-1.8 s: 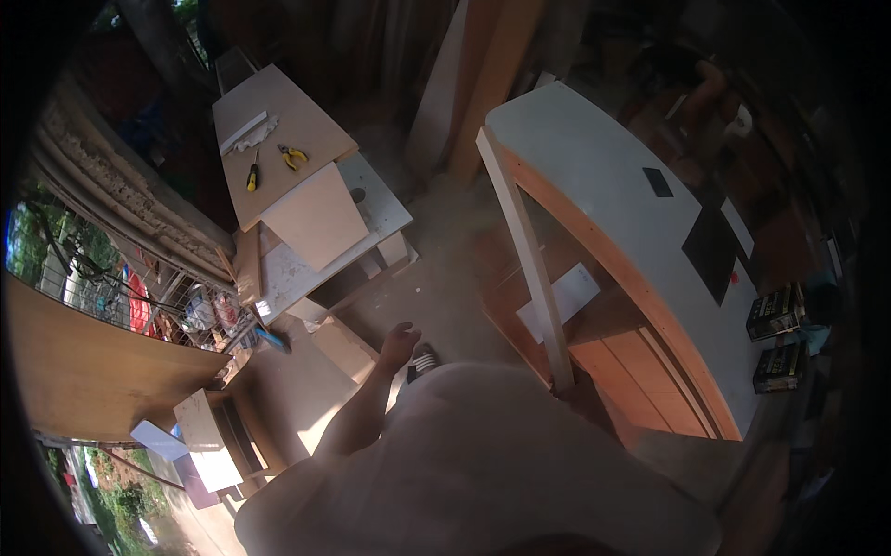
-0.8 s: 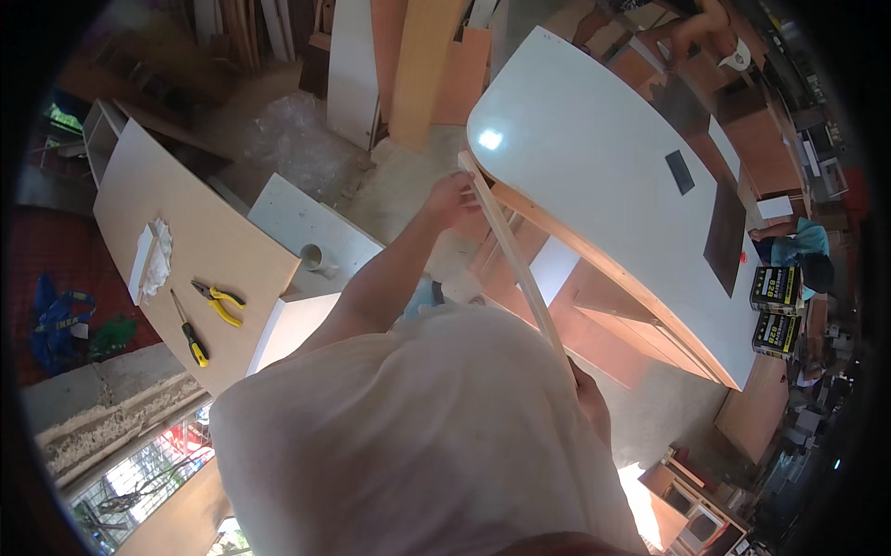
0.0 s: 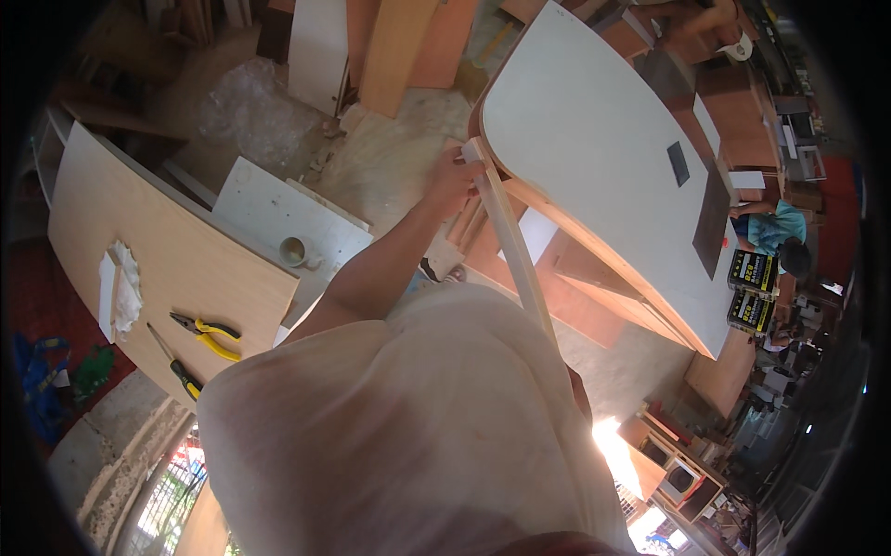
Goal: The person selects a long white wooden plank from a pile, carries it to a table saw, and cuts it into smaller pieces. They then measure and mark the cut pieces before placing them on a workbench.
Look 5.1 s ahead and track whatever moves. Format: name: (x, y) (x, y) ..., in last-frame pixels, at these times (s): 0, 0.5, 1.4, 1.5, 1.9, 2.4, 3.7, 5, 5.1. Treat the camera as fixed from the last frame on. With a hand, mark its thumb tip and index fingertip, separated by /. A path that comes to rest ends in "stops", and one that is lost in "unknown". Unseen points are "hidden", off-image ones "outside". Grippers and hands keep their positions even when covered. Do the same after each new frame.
long white wooden plank: (522, 264) (514, 263) (516, 261) (516, 261) (513, 260) (513, 261) (505, 256) (540, 254) (540, 253)
left hand: (484, 165)/(475, 153) (482, 163)/(474, 152) (484, 158)/(483, 152) (484, 155)/(483, 150) (482, 156)/(478, 149) (483, 158)/(479, 136) (485, 155)/(488, 153) (474, 149)/(464, 147) (475, 150)/(464, 147)

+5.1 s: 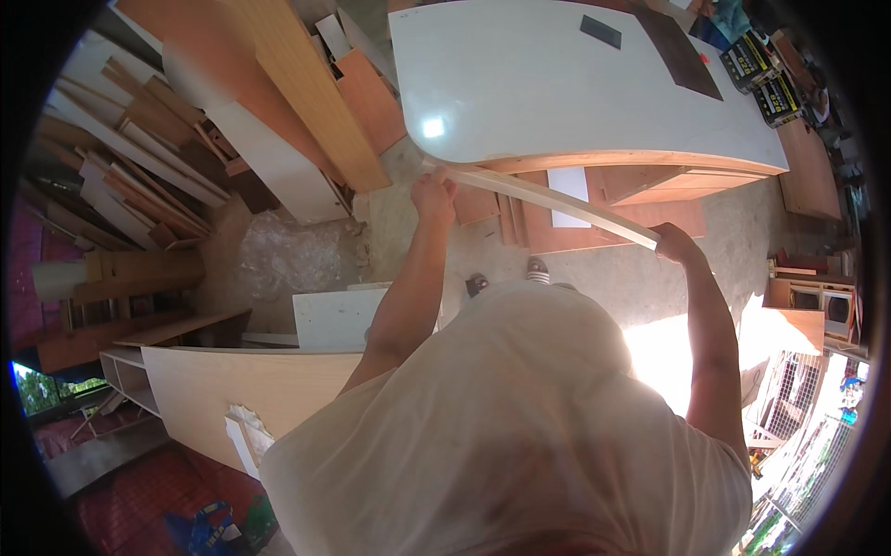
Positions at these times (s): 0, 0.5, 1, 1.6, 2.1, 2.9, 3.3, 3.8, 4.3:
long white wooden plank: (560, 203) (557, 221) (564, 261) (679, 372) (713, 398) (779, 414) (787, 422) (778, 449) (772, 449)
left hand: (444, 167)/(437, 171) (443, 189)/(428, 187) (456, 188)/(461, 190) (666, 281)/(659, 257) (759, 318)/(747, 316) (811, 364)/(809, 364) (810, 382)/(808, 380) (801, 420)/(798, 420) (793, 428)/(792, 428)
right hand: (662, 255)/(644, 233) (652, 276)/(635, 259) (629, 306)/(614, 288) (682, 402)/(678, 390) (688, 447)/(687, 442) (758, 446)/(755, 447) (777, 441)/(778, 447) (773, 461)/(776, 467) (765, 459)/(765, 467)

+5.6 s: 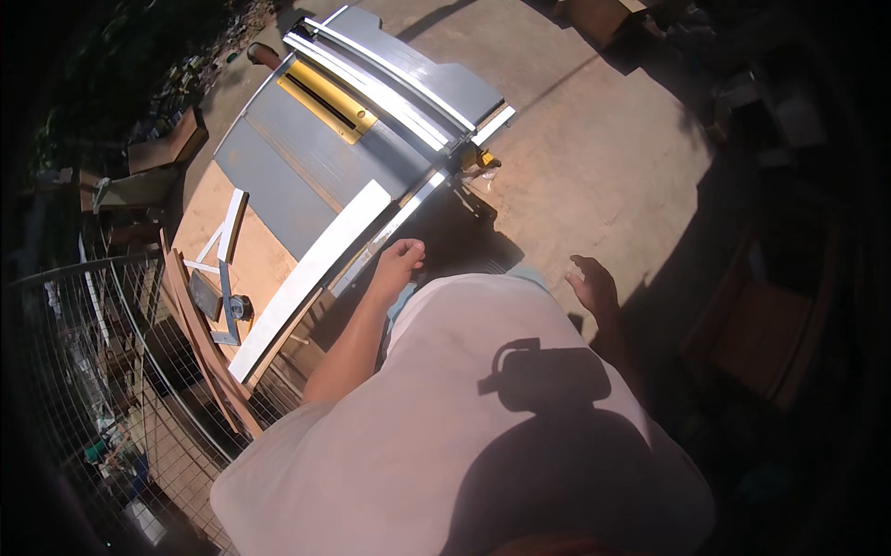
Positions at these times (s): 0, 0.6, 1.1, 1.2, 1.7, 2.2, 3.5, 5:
aluminium saw fence with sliding rails: (383, 83) (383, 83) (383, 83) (383, 83) (383, 83) (383, 83) (367, 89) outside
left hand: (420, 244)/(423, 247) (486, 191)/(491, 195) (479, 142)/(483, 141) (477, 128)/(479, 122) (453, 133)/(444, 123) (534, 189)/(508, 180) (497, 187)/(504, 188) (594, 82)/(594, 89)
right hand: (569, 276)/(574, 257) (645, 210)/(645, 204) (696, 168)/(695, 169) (697, 130)/(696, 130) outside (366, 2)/(358, 7) (316, 46)/(324, 54) outside

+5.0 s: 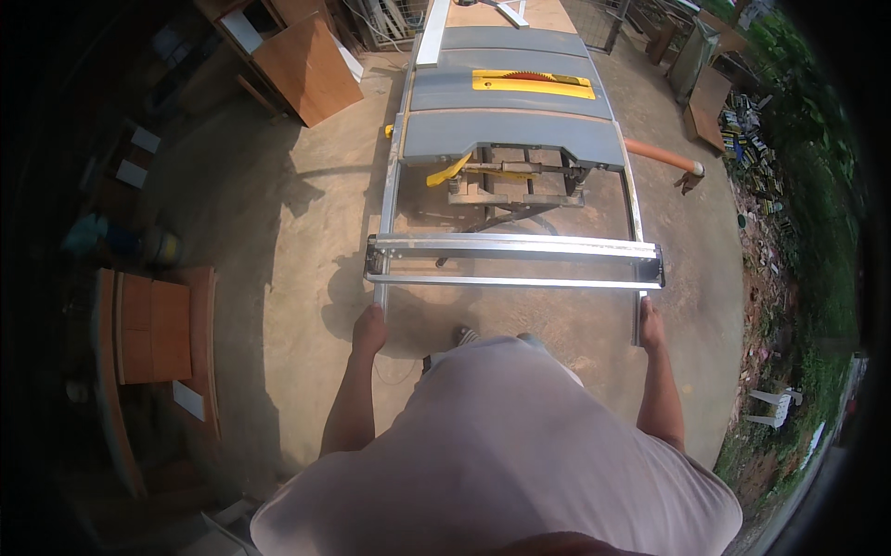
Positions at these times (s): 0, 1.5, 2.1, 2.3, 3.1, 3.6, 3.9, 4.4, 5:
long white wooden plank: (436, 25) (436, 25) (436, 25) (436, 25) (436, 25) (436, 25) (439, 10) stops
left hand: (377, 304)/(378, 311) (245, 341)/(247, 350) (244, 248)/(247, 252) (229, 229)/(230, 237) (314, 96)/(316, 96) (370, 49)/(377, 48) (413, 11)/(423, 5) outside (436, 21)/(455, 15)
right hand: (646, 296)/(638, 314) (439, 392)/(445, 399) (383, 289)/(394, 295) (392, 210)/(423, 208) (364, 135)/(374, 137) (434, 59)/(462, 61) (435, 68)/(456, 76) (424, 7)/(448, 6) (413, 90)/(436, 86)

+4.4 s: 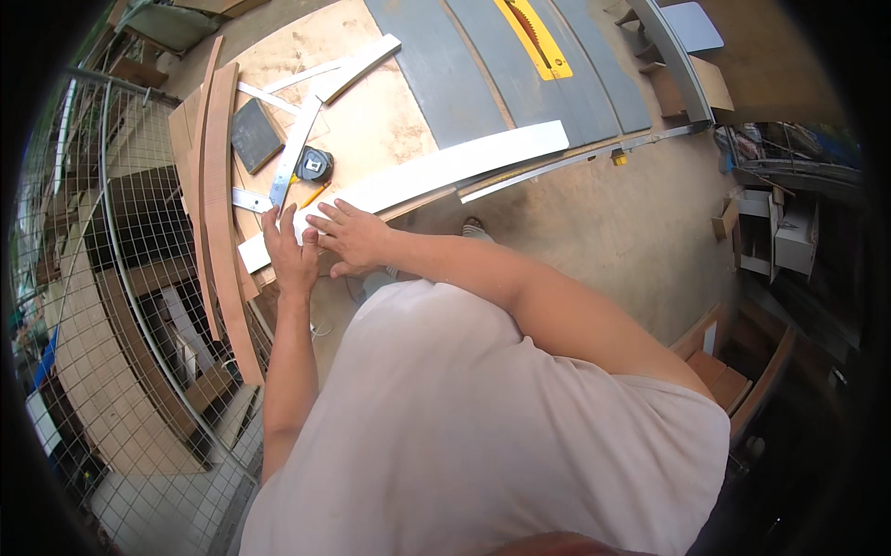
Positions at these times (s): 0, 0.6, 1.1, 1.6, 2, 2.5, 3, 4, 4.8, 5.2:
left hand: (314, 226)/(290, 208) (368, 225)/(347, 191) (386, 191)/(376, 184) (388, 190)/(370, 179) (383, 206)/(372, 193) (374, 211)/(364, 191) (369, 193)/(354, 185) (325, 199)/(311, 190) (370, 232)/(349, 197) (350, 214)/(333, 194)
right hand: (337, 269)/(314, 225) (555, 169)/(566, 128) (548, 137)/(540, 122) (539, 128)/(537, 110) (544, 146)/(547, 128) (545, 146)/(543, 124) (527, 129)/(532, 126) (530, 158)/(523, 122) (534, 158)/(525, 121) (492, 177)/(473, 133)

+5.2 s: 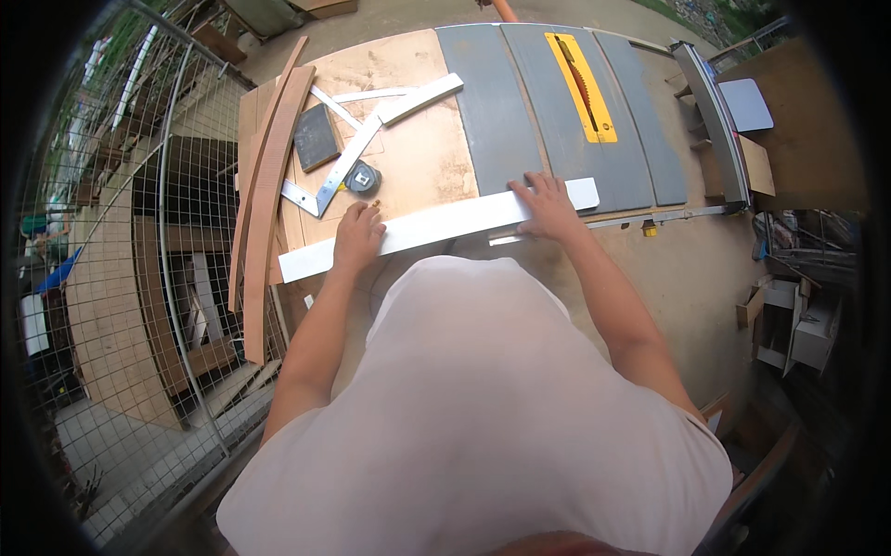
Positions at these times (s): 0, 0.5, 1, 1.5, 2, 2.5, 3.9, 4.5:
yellow pencil: (374, 206) (368, 196) (363, 214) (359, 233) (359, 213) hidden (526, 223) (552, 246)
metal L-shaped square: (341, 168) (341, 168) (341, 168) (341, 168) (341, 168) (341, 168) (346, 164) (328, 143)
left hand: (387, 232)/(376, 210) (370, 205)/(367, 202) (361, 204)/(356, 209) (370, 230)/(358, 232) (365, 217)/(357, 218) (348, 203)/(338, 196) (347, 195)/(332, 170) (334, 178)/(317, 163)
right hand: (525, 228)/(516, 183) (510, 233)/(502, 187) (509, 231)/(504, 187) (509, 231)/(507, 185) (514, 225)/(510, 184) (510, 212)/(508, 174) (538, 204)/(531, 208) (543, 240)/(538, 245)

